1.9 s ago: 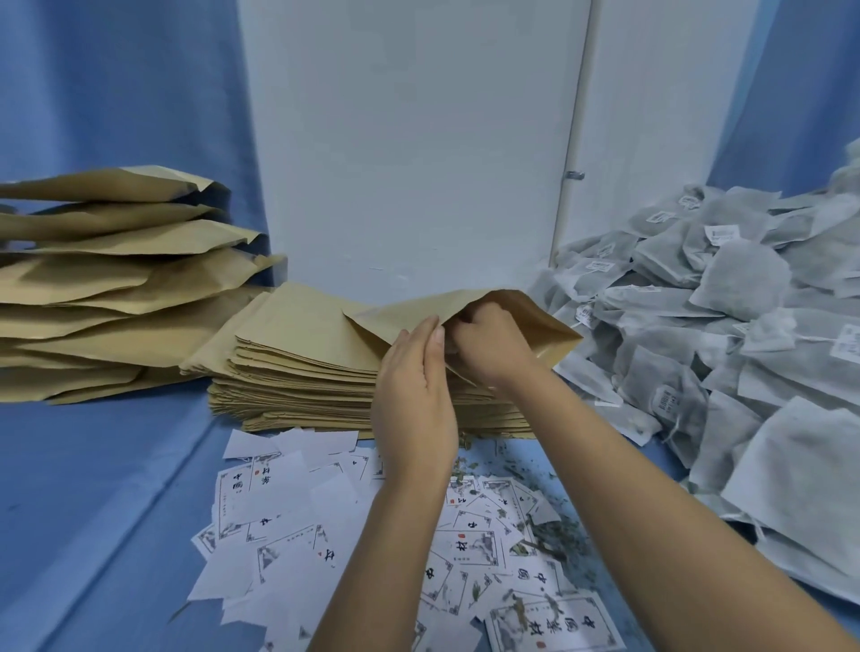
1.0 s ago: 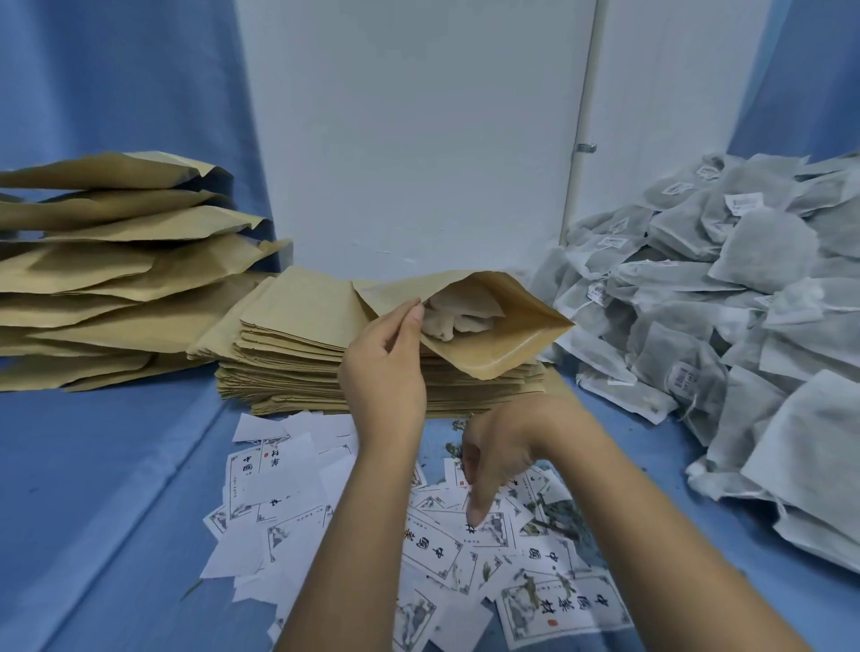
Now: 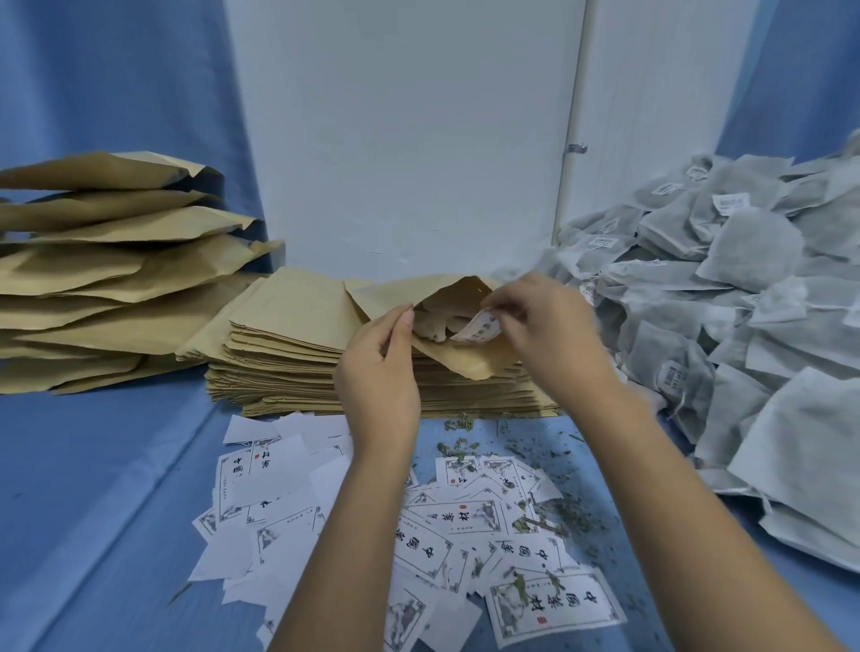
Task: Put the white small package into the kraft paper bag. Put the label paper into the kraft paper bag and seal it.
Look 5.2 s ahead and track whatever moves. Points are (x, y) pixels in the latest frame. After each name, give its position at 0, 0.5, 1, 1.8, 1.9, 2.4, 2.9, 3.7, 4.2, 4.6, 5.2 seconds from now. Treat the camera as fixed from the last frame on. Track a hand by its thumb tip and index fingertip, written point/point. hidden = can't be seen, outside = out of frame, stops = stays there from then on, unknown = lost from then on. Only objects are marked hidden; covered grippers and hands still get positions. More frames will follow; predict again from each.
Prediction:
kraft paper bag: (437, 317) (440, 309) (443, 307) (453, 320) (455, 320) (452, 321) (447, 323) (411, 324) (384, 323) (369, 322) (367, 324)
printed paper label: (477, 328) (454, 328) (450, 329) hidden hidden hidden hidden hidden hidden hidden hidden
left hand: (404, 314)/(411, 299) (404, 309)/(414, 294) (402, 304)/(409, 293) (423, 357)/(416, 364) (422, 356)/(412, 364) (416, 352)/(417, 369) (394, 347)/(396, 363) (423, 349)/(424, 368) (411, 348)/(409, 361) (418, 356)/(417, 368) (378, 353)/(386, 368)
right hand: (501, 306)/(482, 304) (479, 321)/(470, 321) (470, 310)/(471, 320) (422, 347)/(423, 366) (420, 350)/(420, 363) (440, 346)/(451, 363) (459, 345)/(468, 358) (432, 355)/(442, 372) (447, 358)/(463, 371) (441, 367)/(456, 376) (450, 355)/(446, 369)

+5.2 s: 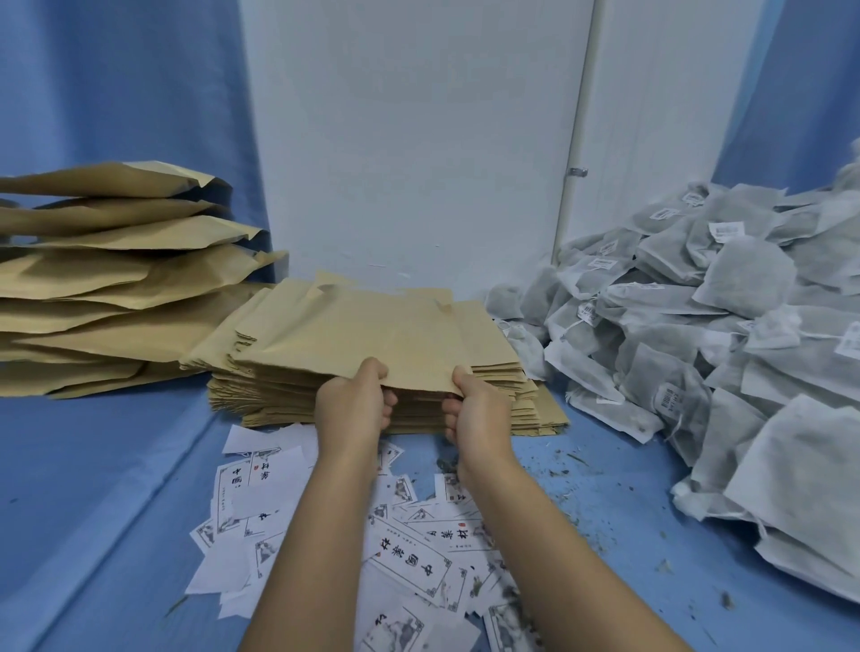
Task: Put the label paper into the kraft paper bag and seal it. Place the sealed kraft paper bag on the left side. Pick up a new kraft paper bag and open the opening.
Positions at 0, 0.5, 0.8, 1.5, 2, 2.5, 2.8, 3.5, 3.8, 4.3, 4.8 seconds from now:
kraft paper bag: (370, 337) (407, 342) (417, 345) (375, 344) (187, 164) (100, 148) (112, 151) stops
kraft paper bag: (270, 308) (270, 308) (270, 308) (270, 308) (270, 308) (270, 308) (270, 308) (367, 292) (341, 305) (365, 239) (389, 312)
left hand: (381, 367)/(389, 383) (401, 368)/(408, 388) (384, 373)/(375, 384) (345, 350)/(329, 339) (147, 163)/(137, 146) (45, 145)/(43, 140) (151, 233)/(156, 228) (295, 393)/(307, 373) (277, 334)/(300, 334) (370, 352)/(408, 299) (418, 376)/(433, 356)
right hand: (451, 371)/(447, 386) (454, 366)/(452, 379) (459, 369)/(458, 382) (405, 359)/(396, 368) (254, 214)/(253, 210) (144, 147)/(146, 151) (223, 230)/(219, 233) (400, 359)/(392, 354) (423, 396)/(405, 389) (415, 370)/(404, 344) (434, 383)/(439, 367)

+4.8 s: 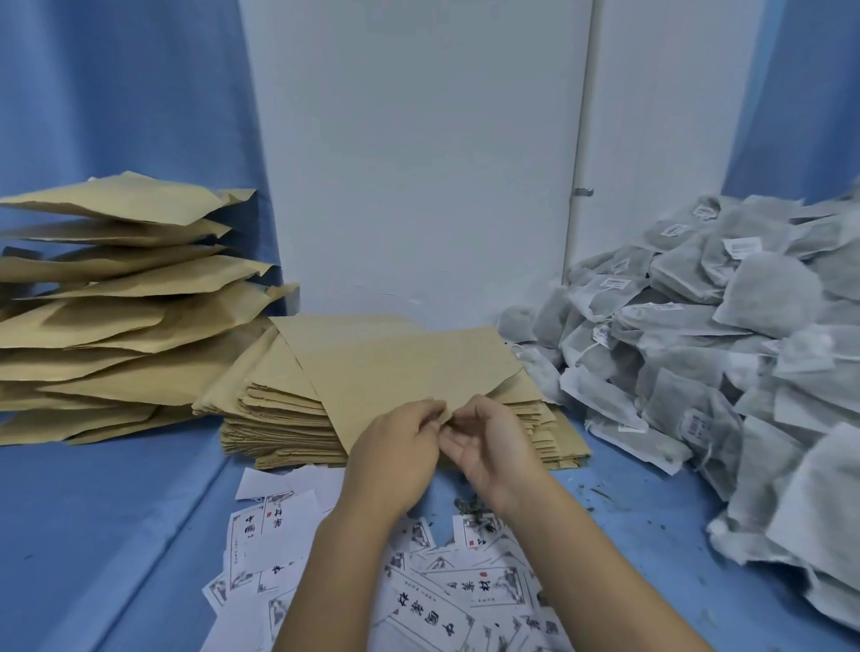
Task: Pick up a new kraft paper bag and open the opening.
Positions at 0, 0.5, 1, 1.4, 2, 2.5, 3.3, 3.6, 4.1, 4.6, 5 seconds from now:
kraft paper bag: (396, 374) (388, 373) (400, 377) (408, 375) (420, 373) (447, 264) (402, 357) (405, 370) (422, 369) (455, 357) (499, 352)
bunch of white herb sachets: hidden hidden hidden hidden hidden hidden (643, 439) (643, 439) (643, 439) (643, 439) (649, 416)
left hand: (431, 413)/(446, 390) (412, 399)/(423, 376) (427, 411)/(419, 341) (426, 409)/(423, 345) (358, 425)/(370, 372) (413, 385)/(433, 390) (390, 395)/(303, 356) (352, 384)/(304, 351) (415, 365)/(397, 319) (421, 355)/(428, 333) (457, 349)/(461, 331)
right hand: (448, 420)/(452, 404) (437, 422)/(436, 404) (440, 421)/(452, 419) (451, 434)/(468, 428) (515, 398)/(504, 396) (462, 402)/(419, 340) (483, 390)/(483, 349) (498, 397)/(501, 343) (469, 353)/(501, 323) (566, 391)/(542, 389) (604, 416)/(607, 401)

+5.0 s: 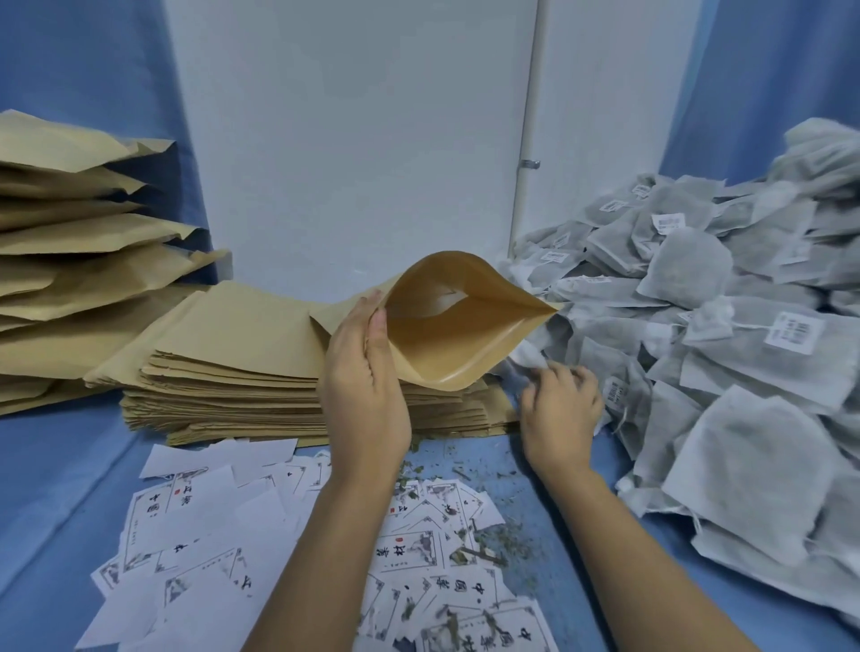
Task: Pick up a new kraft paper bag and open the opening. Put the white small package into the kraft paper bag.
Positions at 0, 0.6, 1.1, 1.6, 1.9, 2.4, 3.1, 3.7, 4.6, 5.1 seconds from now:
kraft paper bag: (437, 323) (435, 319) (416, 310) (354, 292) (344, 308) (363, 321) (375, 328) (401, 329) (405, 323) (405, 324)
bunch of white herb sachets: (571, 383) (572, 389) (506, 385) (459, 344) (469, 383) (388, 347) (379, 331) (406, 326) stops
bunch of white herb sachets: hidden hidden hidden hidden hidden (580, 424) (580, 424) (585, 422) (514, 398) (511, 418)
left hand: (372, 314)/(383, 297) (362, 313)/(380, 304) (338, 310)/(362, 321) (287, 304)/(296, 285) (303, 313)/(305, 288) (354, 328)/(351, 306) (357, 324)/(358, 306) (369, 322)/(374, 307) (352, 311)/(364, 301) (353, 311)/(364, 303)
right hand: (533, 384)/(538, 370) (572, 401)/(553, 385) (488, 391)/(516, 385) (461, 323)/(466, 278) (469, 333)/(428, 322) (402, 321)/(411, 339) (428, 332)/(430, 366) (520, 425)/(517, 399) (527, 378)/(531, 363) (480, 441)/(496, 367)

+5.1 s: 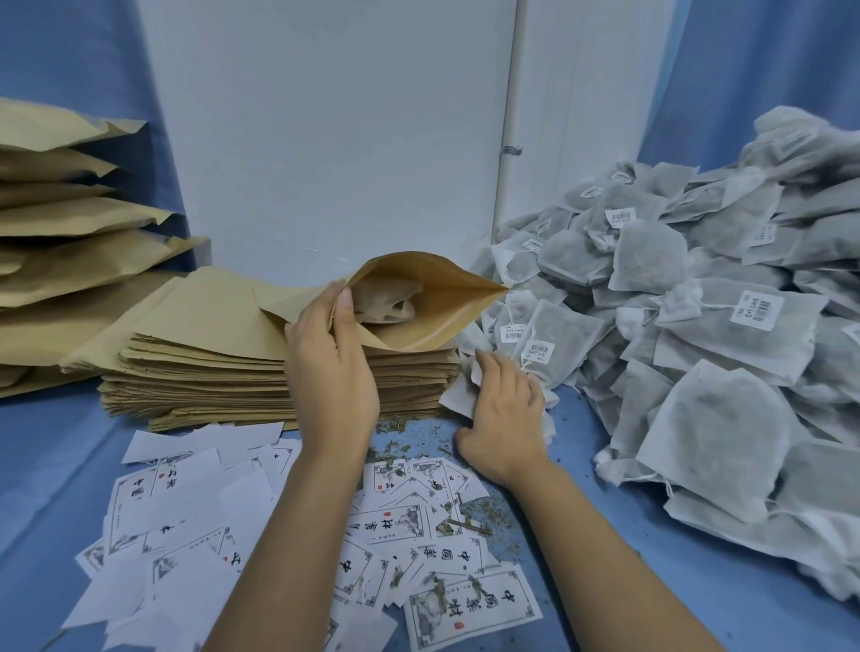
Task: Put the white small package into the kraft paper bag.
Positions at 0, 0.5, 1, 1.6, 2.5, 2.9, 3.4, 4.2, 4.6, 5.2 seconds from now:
kraft paper bag: (390, 304) (373, 285) (342, 303) (360, 300) (375, 308) (392, 310) (395, 309) (384, 307) (372, 302) (369, 309)
bunch of white herb sachets: (384, 300) (369, 279) (353, 306) hidden hidden hidden hidden hidden hidden hidden
bunch of white herb sachets: (494, 397) (484, 339) (444, 374) (421, 344) (394, 306) (401, 302) (402, 300) hidden hidden hidden
white herb sachet: (556, 343) (556, 343) (556, 343) (556, 343) (556, 343) (556, 339) (531, 357) (400, 325) (365, 318) (331, 308)
left hand: (337, 291)/(349, 284) (316, 290)/(320, 266) (318, 308)/(320, 290) (360, 310)/(359, 285) (368, 310)/(366, 295) (369, 309)/(370, 292) (363, 309)/(366, 296) (368, 318)/(367, 298) (357, 315)/(358, 296) (332, 315)/(325, 306)
right hand: (465, 421)/(479, 349) (482, 366)/(495, 333) (461, 362)/(423, 315) (381, 296)/(380, 299) (457, 295)/(437, 296) (515, 370)/(540, 354) (542, 359)/(542, 339) (432, 298)/(428, 318) (392, 289)/(395, 324) (387, 308)/(380, 345)

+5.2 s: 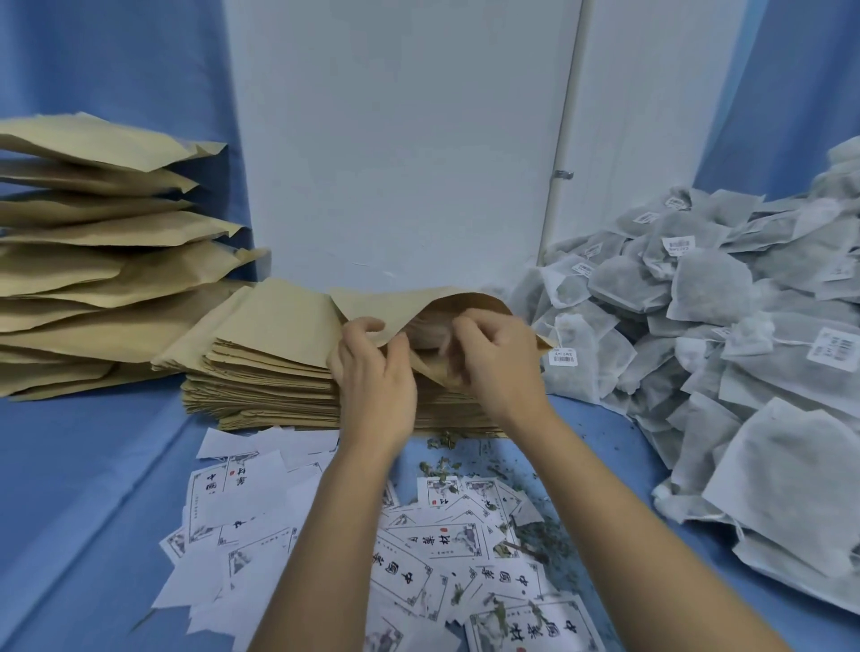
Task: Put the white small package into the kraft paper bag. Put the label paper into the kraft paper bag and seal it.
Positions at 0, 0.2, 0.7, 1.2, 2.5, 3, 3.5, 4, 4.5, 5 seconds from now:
kraft paper bag: (433, 327) (439, 330) (429, 337) (430, 338) (449, 338) (449, 333) (443, 337) stops
white herb sachet: (433, 329) (443, 330) (424, 332) (425, 333) (448, 338) (433, 332) hidden hidden hidden hidden
printed paper label: hidden (373, 495) (373, 495) (385, 484) (448, 365) hidden hidden hidden hidden hidden
left hand: (398, 331)/(391, 322) (391, 335)/(389, 328) (367, 327)/(366, 319) (367, 331)/(369, 324) (409, 345)/(415, 342) (378, 322)/(384, 329) (430, 378)/(431, 391) (423, 380)/(418, 395) (420, 384)/(415, 391) (423, 390)/(416, 394)
right hand: (454, 327)/(445, 363) (414, 423)/(409, 448) (390, 455)/(366, 444) (397, 483)/(377, 435) (471, 362)/(447, 347) (442, 364)/(430, 396) (431, 372)/(438, 394) (432, 378)/(441, 392) (443, 375)/(452, 390) (460, 378)/(466, 387)

